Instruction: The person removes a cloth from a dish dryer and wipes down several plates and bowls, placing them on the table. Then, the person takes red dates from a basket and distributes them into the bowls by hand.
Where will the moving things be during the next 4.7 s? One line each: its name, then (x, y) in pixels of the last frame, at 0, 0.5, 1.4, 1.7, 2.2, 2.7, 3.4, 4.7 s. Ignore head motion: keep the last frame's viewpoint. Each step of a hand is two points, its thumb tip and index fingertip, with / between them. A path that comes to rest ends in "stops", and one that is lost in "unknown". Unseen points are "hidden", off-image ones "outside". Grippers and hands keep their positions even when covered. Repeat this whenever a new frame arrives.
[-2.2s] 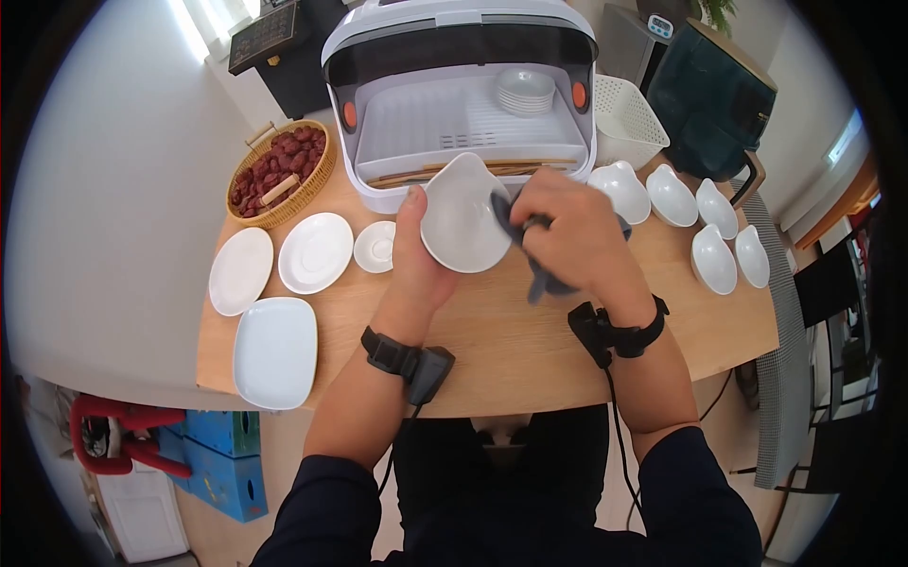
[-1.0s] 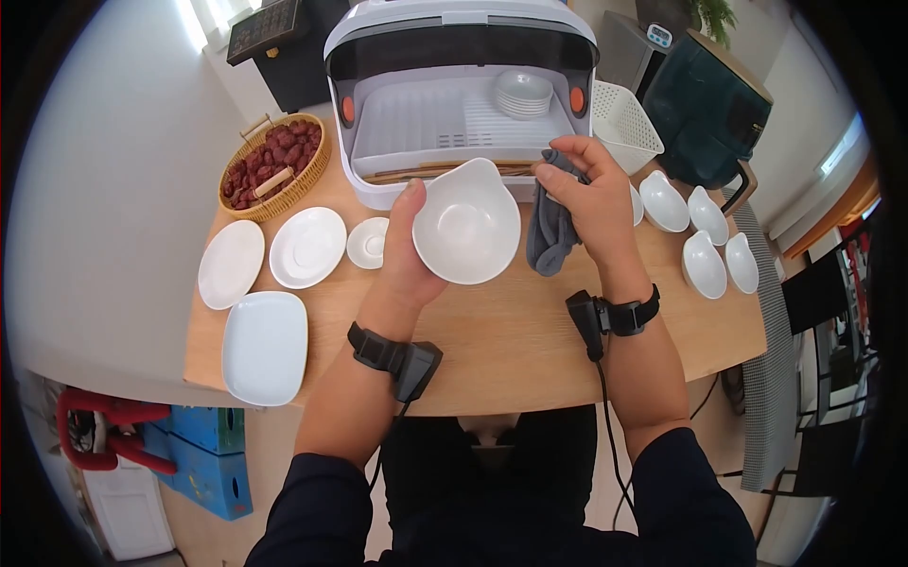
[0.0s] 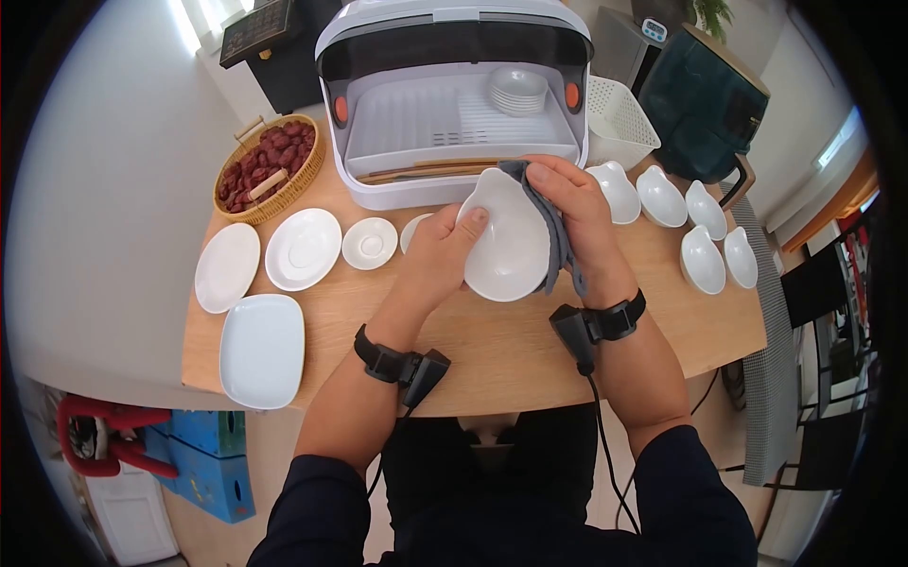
gray cloth: (555, 230) (493, 271) (509, 275) (509, 264) (526, 223) (464, 261) (590, 250) (706, 394)
white teardrop-shaped bowl: (504, 238) (459, 206) (452, 202) (460, 201) (456, 209) (464, 205) (474, 232) (747, 340)
left hand: (482, 211)/(493, 224) (426, 182)/(427, 205) (421, 179)/(403, 211) (425, 180)/(421, 197) (405, 174)/(456, 165) (419, 177)/(481, 185) (449, 186)/(487, 192) (502, 235)/(513, 229)
right hand: (533, 165)/(511, 165) (504, 179)/(470, 184) (492, 186)/(465, 206) (492, 187)/(479, 183) (512, 170)/(524, 167) (479, 261)/(463, 238) (501, 243)/(489, 233) (726, 354)/(734, 348)

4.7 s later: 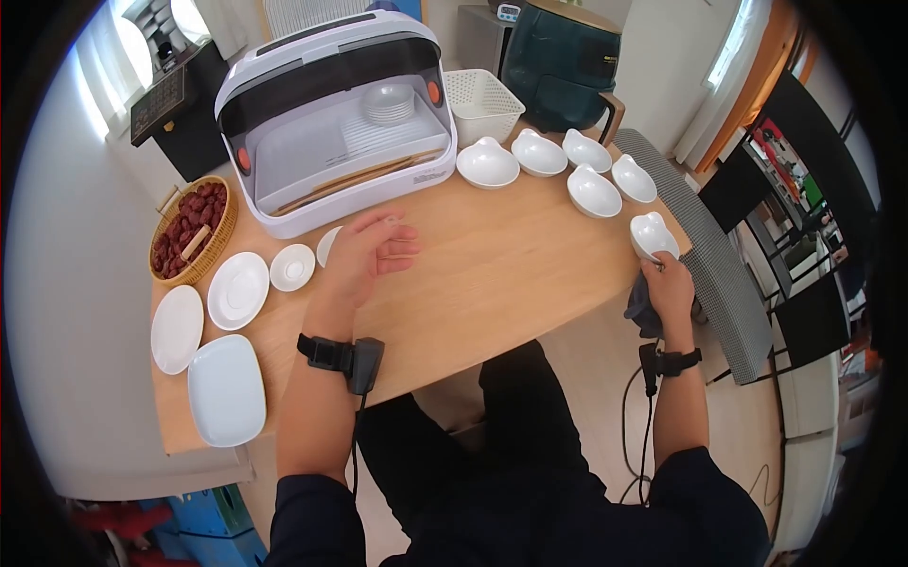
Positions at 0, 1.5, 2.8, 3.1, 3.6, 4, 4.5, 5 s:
gray cloth: (643, 305) (408, 125) (370, 210) (394, 269) (402, 224) (397, 251) (411, 242) (408, 243)
small white square dish: (387, 96) (367, 101) (359, 231) (364, 211) (366, 218) (353, 217) (379, 231) (350, 210)
left hand: (393, 219)/(404, 214) (354, 206)/(370, 206) (325, 194)/(362, 185) (331, 197)/(358, 187) (351, 196)/(362, 200) (335, 194)/(335, 204) (371, 201)/(346, 187) (332, 195)/(325, 193)
right hand: (645, 262)/(654, 255) (388, 95)/(389, 94) (388, 222)/(374, 212) (392, 245)/(376, 238) (390, 181)/(372, 172) (383, 188)/(360, 195) (389, 178)/(359, 191) (379, 184)/(370, 192)

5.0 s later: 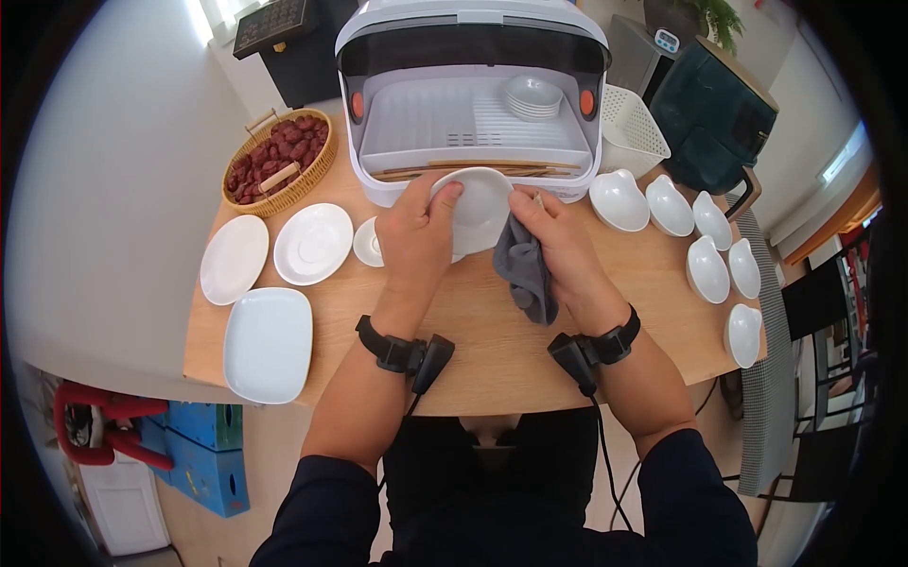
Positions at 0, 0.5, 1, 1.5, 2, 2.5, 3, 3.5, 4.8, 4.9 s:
gray cloth: (525, 269) (533, 247) (500, 305) (510, 311) (510, 285) (527, 308) (530, 322) (588, 263) (504, 278) (515, 296)
small white square dish: (474, 210) (466, 214) (486, 227) (495, 235) (487, 234) (499, 221) (498, 252) (457, 255) stops
small white square dish: (533, 94) (533, 94) (533, 94) (533, 94) (533, 94) (533, 94) (533, 94) (533, 94) (449, 194) (449, 204)
left hand: (457, 185)/(448, 179) (409, 175)/(472, 170) (427, 184)/(496, 191) (438, 186)/(500, 195) (448, 186)/(493, 188) (420, 172)/(465, 172) (413, 176)/(430, 174) (475, 212)/(475, 212) (374, 165)/(452, 156) (378, 167)/(453, 157)
right hand: (517, 193)/(500, 195) (521, 202)/(528, 193) (499, 267)/(489, 253) (509, 261)/(498, 249) (513, 239)/(509, 219) (514, 262)/(518, 243) (515, 270)/(527, 269) (563, 206)/(561, 196) (494, 226)/(480, 211) (497, 250)/(487, 227)

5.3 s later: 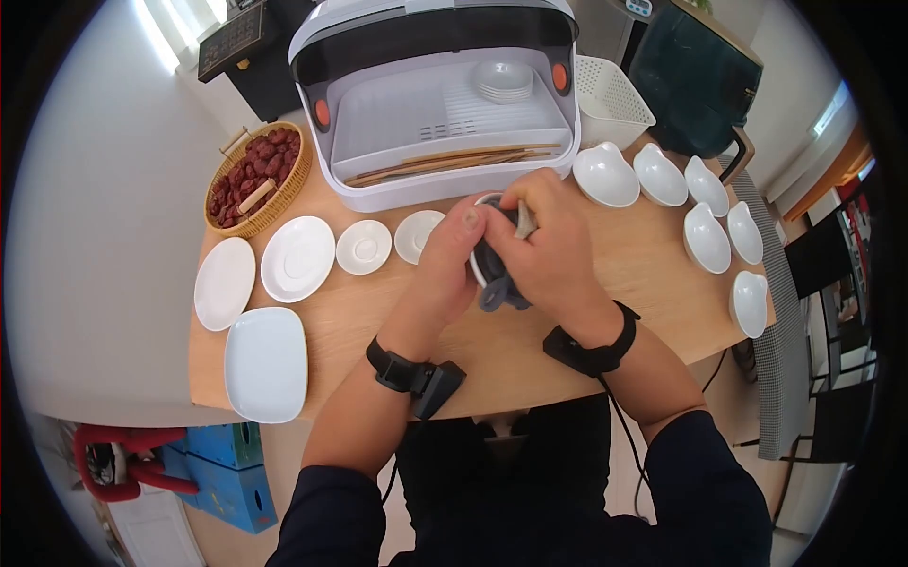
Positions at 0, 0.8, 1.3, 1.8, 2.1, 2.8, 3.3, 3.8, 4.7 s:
gray cloth: (495, 269) (482, 279) (497, 271) (594, 254) (511, 309) (519, 264) (509, 287) (522, 260) (503, 310)
small white square dish: (480, 241) (465, 253) (474, 252) (472, 245) (464, 225) (486, 231) (469, 217) (480, 234) (482, 210)
left hand: (466, 205)/(506, 197) (432, 195)/(499, 203) (434, 189)/(506, 195) (446, 199)/(492, 196) (443, 197)/(475, 186) (477, 205)/(489, 204) (448, 190)/(431, 187) (446, 192)/(479, 188) (427, 190)/(488, 186)
right hand: (491, 211)/(512, 200) (488, 252)/(482, 245) (503, 227)/(500, 221) (498, 245)/(488, 238) (494, 261)/(486, 251) (529, 196)/(518, 180) (511, 185)/(475, 197) (510, 181)/(498, 182) (478, 268)/(479, 261)

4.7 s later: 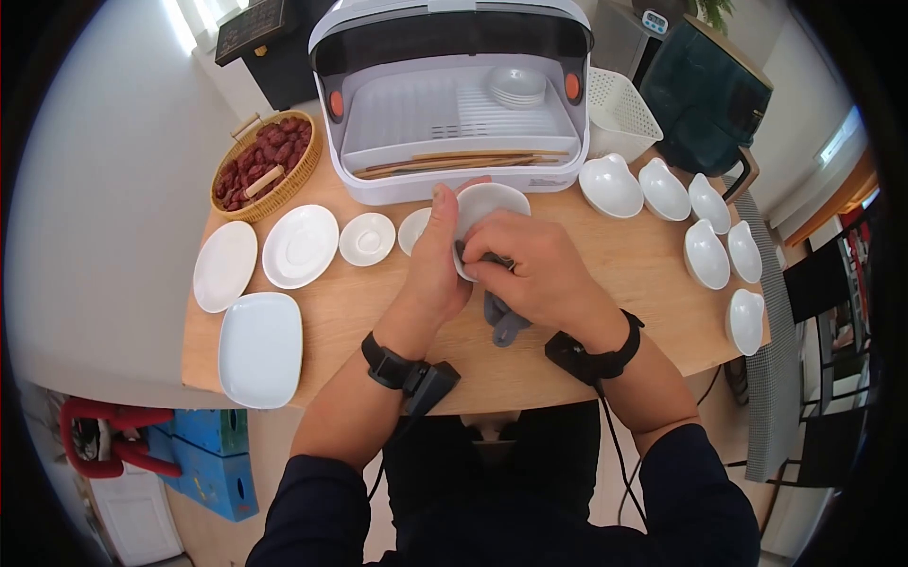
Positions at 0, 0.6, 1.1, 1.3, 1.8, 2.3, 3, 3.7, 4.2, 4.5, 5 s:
gray cloth: (502, 308) (503, 311) (611, 260) (575, 299) (675, 272) (605, 211) (549, 124) (536, 236) (466, 271) (487, 221) (486, 239)
small white square dish: (488, 210) (488, 205) (460, 204) (535, 204) (566, 225) (576, 221) stops
small white square dish: (518, 84) (518, 84) (518, 84) (518, 84) (518, 84) (518, 84) (501, 80) (463, 215) (456, 201) (463, 229) (472, 238)
left hand: (436, 184)/(496, 186) (434, 184)/(490, 185) (392, 169)/(465, 163) (444, 180)/(462, 184) (481, 213)/(480, 210) (460, 197)/(460, 200) (452, 195)/(456, 195) (417, 173)/(470, 169) (406, 176)/(466, 179) (419, 179)/(478, 180) (438, 184)/(496, 189)
right hand: (480, 265)/(482, 258) (479, 272)/(481, 257) (503, 248)/(511, 243) (564, 252)/(569, 243) (598, 260)/(599, 259) (579, 151)/(583, 153) (527, 81)/(528, 81) (525, 193)/(544, 179) (473, 276)/(461, 250) (508, 253)/(494, 250) (499, 233)/(488, 225)

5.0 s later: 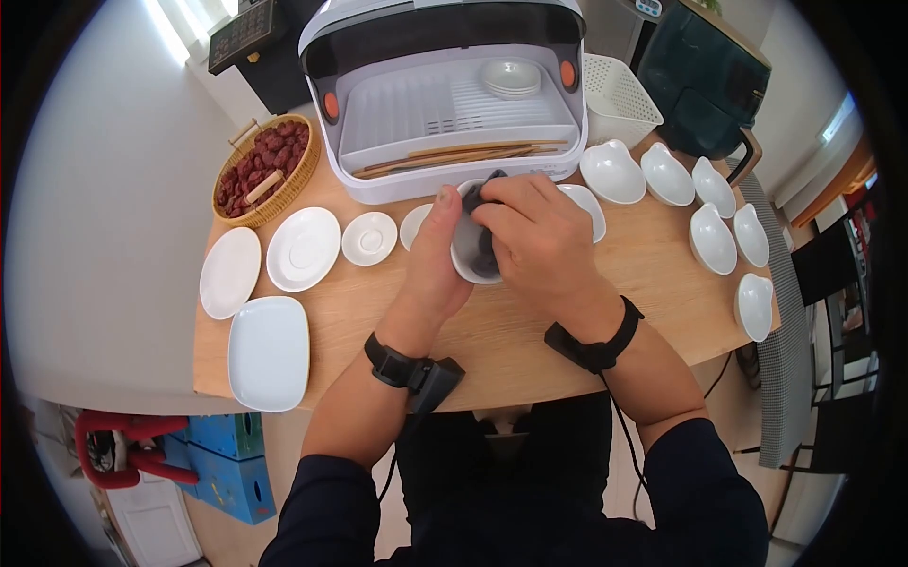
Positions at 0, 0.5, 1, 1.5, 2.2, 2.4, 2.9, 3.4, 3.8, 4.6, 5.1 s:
gray cloth: (485, 234) (488, 246) (534, 228) (523, 264) (524, 290) (528, 248) (514, 248) (512, 227) (471, 233) (496, 237) (483, 265)
small white square dish: (471, 234) (459, 224) (440, 208) (473, 207) (474, 209) (461, 199) (470, 208) (470, 226) (470, 210) (477, 228) (459, 212)
left hand: (433, 181)/(493, 182) (417, 180)/(493, 177) (384, 175)/(448, 156) (436, 174)/(456, 166) (447, 179)/(453, 161) (436, 174)/(447, 162) (432, 178)/(475, 172) (430, 177)/(488, 172) (422, 179)/(490, 178) (425, 180)/(486, 172) (403, 174)/(466, 167)
right hand: (498, 227)/(486, 220) (504, 222)/(491, 196) (539, 198)/(526, 174) (524, 176)/(493, 173) (504, 195)/(465, 212) (526, 167)/(494, 171) (509, 172)/(496, 166) (509, 198)/(526, 165) (487, 245)/(479, 218) (515, 260)/(508, 251) (489, 285)/(488, 265)

